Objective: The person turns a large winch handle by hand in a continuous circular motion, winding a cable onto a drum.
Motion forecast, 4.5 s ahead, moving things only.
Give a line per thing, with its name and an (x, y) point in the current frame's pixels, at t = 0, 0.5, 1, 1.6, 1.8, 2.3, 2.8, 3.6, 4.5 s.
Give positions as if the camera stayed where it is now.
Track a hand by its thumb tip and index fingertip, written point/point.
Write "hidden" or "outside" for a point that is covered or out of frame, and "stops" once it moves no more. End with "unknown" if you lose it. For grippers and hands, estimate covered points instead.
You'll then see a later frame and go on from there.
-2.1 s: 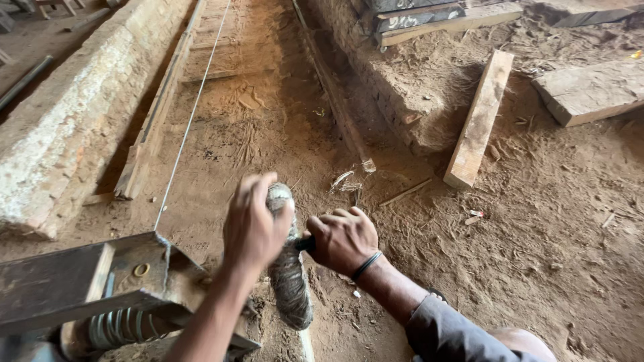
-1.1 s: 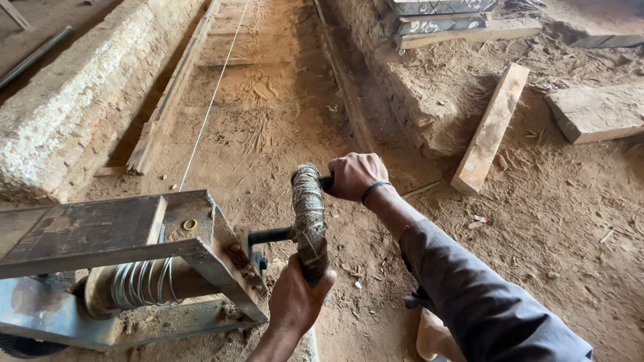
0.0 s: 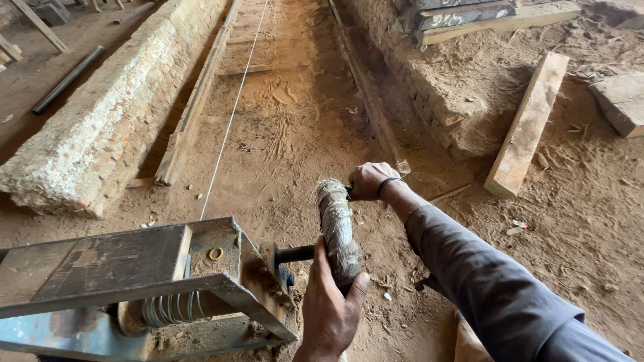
rope-wrapped winch handwheel with black crank handle: (339, 236) (340, 242) (337, 238) (337, 254) (334, 255) (331, 256) (330, 247) (334, 258) (329, 246)
left hand: (365, 271)/(315, 239) (382, 287)/(326, 243) (364, 251)/(324, 220) (347, 224)/(311, 188) (344, 211)/(310, 178) (333, 190)/(324, 198) (338, 231)/(309, 201) (327, 203)/(315, 183) (157, 195)/(145, 204)
right hand: (346, 194)/(359, 191) (347, 206)/(357, 197) (349, 208)/(361, 205) (349, 227)/(362, 223) (349, 238)/(362, 237) (351, 259)/(363, 258) (352, 271)/(361, 266) (361, 289)/(373, 293) (342, 186)/(351, 192)

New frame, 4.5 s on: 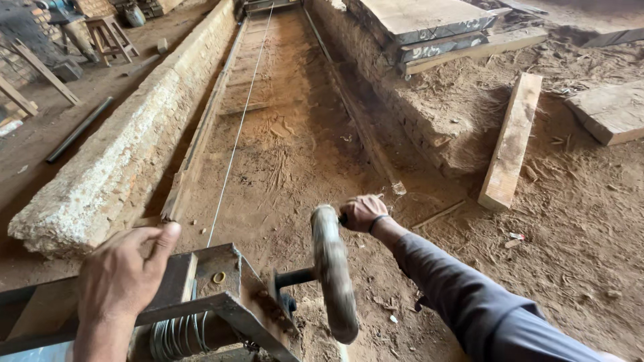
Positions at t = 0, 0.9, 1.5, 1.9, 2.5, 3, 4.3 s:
rope-wrapped winch handwheel with black crank handle: (333, 273) (336, 281) (341, 271) (331, 267) (353, 268) (343, 270) (339, 279)
left hand: (168, 232)/(156, 242) (154, 249)/(148, 273) (158, 256)/(151, 267) (159, 245)/(151, 256) (158, 253)/(153, 261) (161, 250)/(152, 262) (364, 281)/(336, 242)
right hand: (342, 212)/(351, 218) (357, 276)/(384, 275) (355, 284)/(363, 283) (348, 265)/(377, 261) (362, 298)/(379, 297) (350, 201)/(365, 206) (359, 285)/(362, 285)

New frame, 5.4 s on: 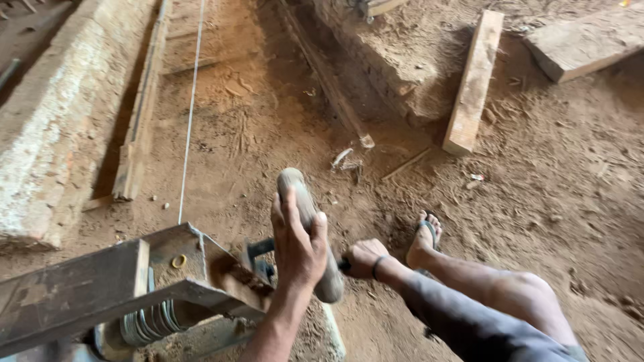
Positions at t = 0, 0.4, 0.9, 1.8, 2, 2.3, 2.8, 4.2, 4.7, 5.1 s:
rope-wrapped winch handwheel with black crank handle: (310, 235) (305, 227) (313, 233) (317, 236) (302, 220) (301, 224) (317, 232) (306, 233) (288, 233) (302, 233)
left hand: (318, 216)/(286, 188) (321, 216)/(284, 188) (329, 220)/(290, 189) (312, 193)/(287, 178) (327, 225)/(284, 197) (342, 259)/(309, 228) (331, 212)/(302, 188) (313, 234)/(279, 210) (300, 227)/(263, 204) (308, 223)/(272, 202)
right hand: (343, 265)/(353, 265) (318, 207)/(345, 199) (323, 216)/(338, 215) (306, 169)/(309, 166) (310, 184)/(313, 182) (330, 246)/(329, 245) (349, 261)/(353, 261) (312, 191)/(322, 194) (330, 263)/(338, 259) (309, 177)/(316, 176)

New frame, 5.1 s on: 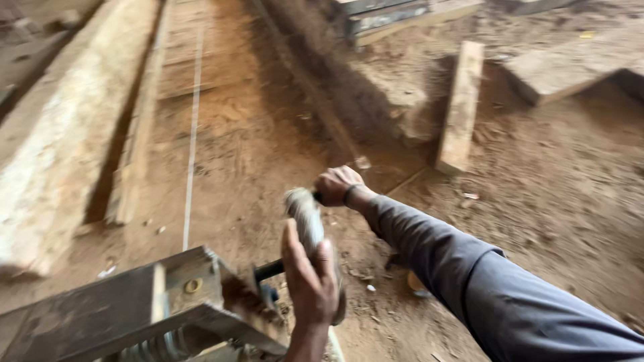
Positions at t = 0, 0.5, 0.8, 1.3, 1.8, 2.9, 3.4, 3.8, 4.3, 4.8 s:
rope-wrapped winch handwheel with black crank handle: (315, 253) (320, 244) (315, 245) (323, 252) (316, 247) (323, 250) (319, 247) (318, 243) (323, 241) (323, 236)
left hand: (326, 244)/(288, 222) (336, 242)/(296, 215) (343, 248)/(300, 224) (340, 234)/(297, 208) (341, 245)/(296, 218) (381, 292)/(334, 256) (349, 264)/(307, 242) (348, 269)/(306, 237) (352, 261)/(315, 231) (348, 249)/(306, 218)
right hand: (318, 195)/(324, 194) (358, 290)/(365, 288) (355, 249)/(366, 247) (331, 217)/(334, 219) (367, 296)/(371, 291) (336, 254)/(345, 250) (331, 223)/(345, 222) (329, 210)/(333, 211) (360, 297)/(366, 291) (331, 173)/(336, 172)

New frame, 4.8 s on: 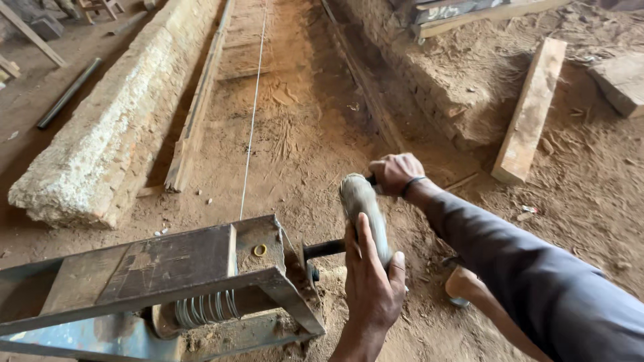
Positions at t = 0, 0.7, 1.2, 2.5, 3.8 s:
left hand: (396, 249)/(357, 212) (394, 261)/(351, 227) (392, 251)/(353, 217) (391, 251)/(344, 217) (393, 243)/(349, 211)
right hand: (380, 171)/(385, 171) (399, 282)/(412, 279) (370, 180)/(375, 181) (369, 212)/(381, 210) (377, 219)/(382, 221)

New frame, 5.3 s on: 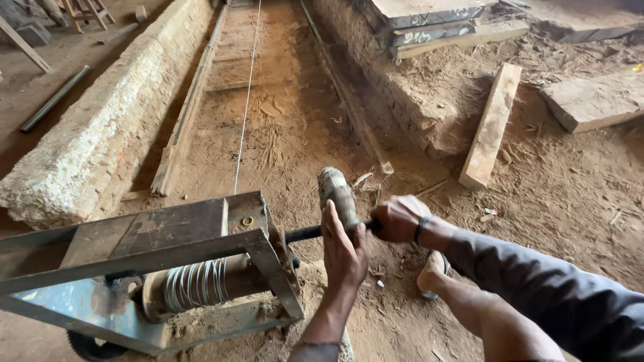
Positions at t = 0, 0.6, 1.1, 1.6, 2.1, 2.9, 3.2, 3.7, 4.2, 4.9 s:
left hand: (360, 219)/(326, 196) (365, 232)/(333, 204) (364, 231)/(330, 205) (364, 222)/(327, 198) (362, 230)/(329, 201) (365, 229)/(329, 202) (362, 236)/(331, 206) (369, 231)/(332, 205) (366, 227)/(329, 200) (373, 236)/(333, 205)
right hand: (366, 225)/(381, 225) (357, 224)/(360, 222) (373, 244)/(383, 243) (355, 206)/(360, 203) (374, 271)/(380, 267) (352, 192)/(356, 194) (365, 262)/(373, 262) (350, 182)/(373, 179) (371, 268)/(378, 266) (354, 174)/(363, 174)

